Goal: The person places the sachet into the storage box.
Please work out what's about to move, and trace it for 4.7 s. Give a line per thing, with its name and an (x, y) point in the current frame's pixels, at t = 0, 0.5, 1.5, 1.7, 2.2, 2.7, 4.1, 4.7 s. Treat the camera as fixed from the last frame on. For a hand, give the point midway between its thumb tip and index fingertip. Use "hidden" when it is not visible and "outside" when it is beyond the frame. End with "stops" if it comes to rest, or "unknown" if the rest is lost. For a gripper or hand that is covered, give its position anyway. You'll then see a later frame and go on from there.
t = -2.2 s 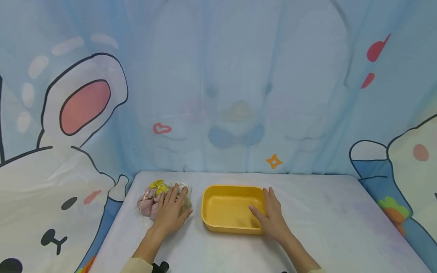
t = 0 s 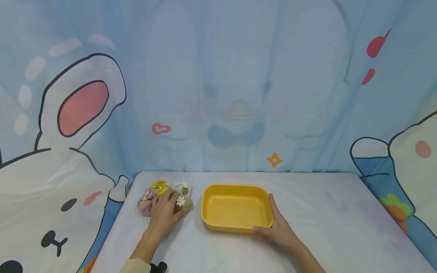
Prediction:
brown sachet with white flower: (182, 204) (183, 198) (207, 185) (211, 186) (214, 189) (219, 189) (248, 199) (252, 199)
left hand: (196, 201) (197, 196) (220, 183) (223, 184) (227, 186) (230, 182) (259, 192) (264, 191)

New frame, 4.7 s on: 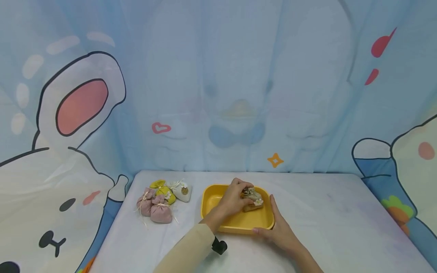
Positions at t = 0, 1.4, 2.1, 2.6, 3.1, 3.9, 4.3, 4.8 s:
white sachet: (182, 191) (182, 191) (182, 191) (182, 191) (182, 191) (182, 191) (185, 191) (192, 192)
left hand: (265, 191) (239, 179) (206, 175) (196, 177) (189, 177) (194, 185) (196, 186) (205, 185)

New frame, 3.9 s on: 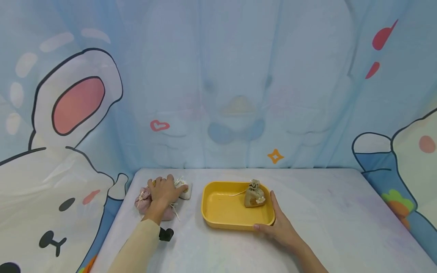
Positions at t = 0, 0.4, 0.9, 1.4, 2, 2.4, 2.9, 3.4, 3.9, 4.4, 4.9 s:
white sachet: (184, 189) (184, 189) (190, 190) (191, 191) (194, 192) (191, 189) (194, 179) (206, 179) (219, 182) (229, 188) (238, 196)
left hand: (194, 183) (196, 184) (205, 182) (206, 183) (209, 187) (206, 182) (209, 171) (220, 170) (232, 173) (241, 180) (250, 189)

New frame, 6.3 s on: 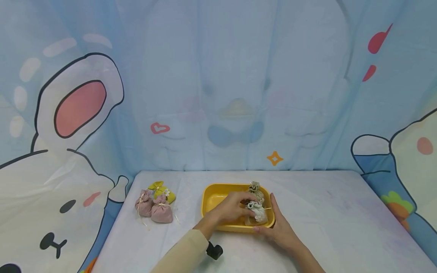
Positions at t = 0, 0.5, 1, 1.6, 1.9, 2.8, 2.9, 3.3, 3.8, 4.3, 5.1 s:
left hand: (268, 207) (269, 202) (266, 201) (253, 189) (247, 185) (233, 180) (232, 180) (224, 179) (211, 177) (195, 172) (175, 177)

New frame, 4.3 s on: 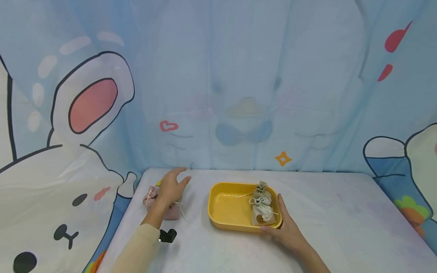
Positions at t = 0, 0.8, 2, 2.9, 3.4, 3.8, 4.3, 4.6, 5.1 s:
yellow sachet: (159, 184) (159, 184) (173, 188) (175, 189) (176, 188) (178, 188) (177, 181) (177, 180) (182, 177)
left hand: (202, 171) (183, 175) (181, 181) (185, 186) (187, 184) (190, 184) (189, 178) (189, 176) (194, 173)

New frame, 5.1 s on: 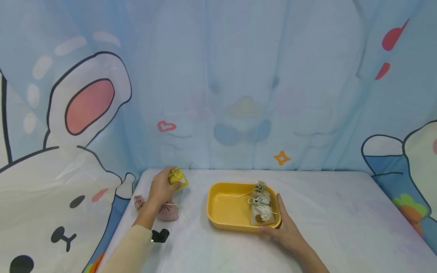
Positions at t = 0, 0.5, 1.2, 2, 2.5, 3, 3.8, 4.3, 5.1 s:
yellow sachet: (179, 178) (184, 176) (192, 174) (198, 173) (200, 173) (204, 173) (220, 177) (231, 187) (241, 193)
left hand: (193, 173) (198, 172) (207, 169) (212, 168) (214, 168) (219, 169) (235, 173) (245, 184) (255, 189)

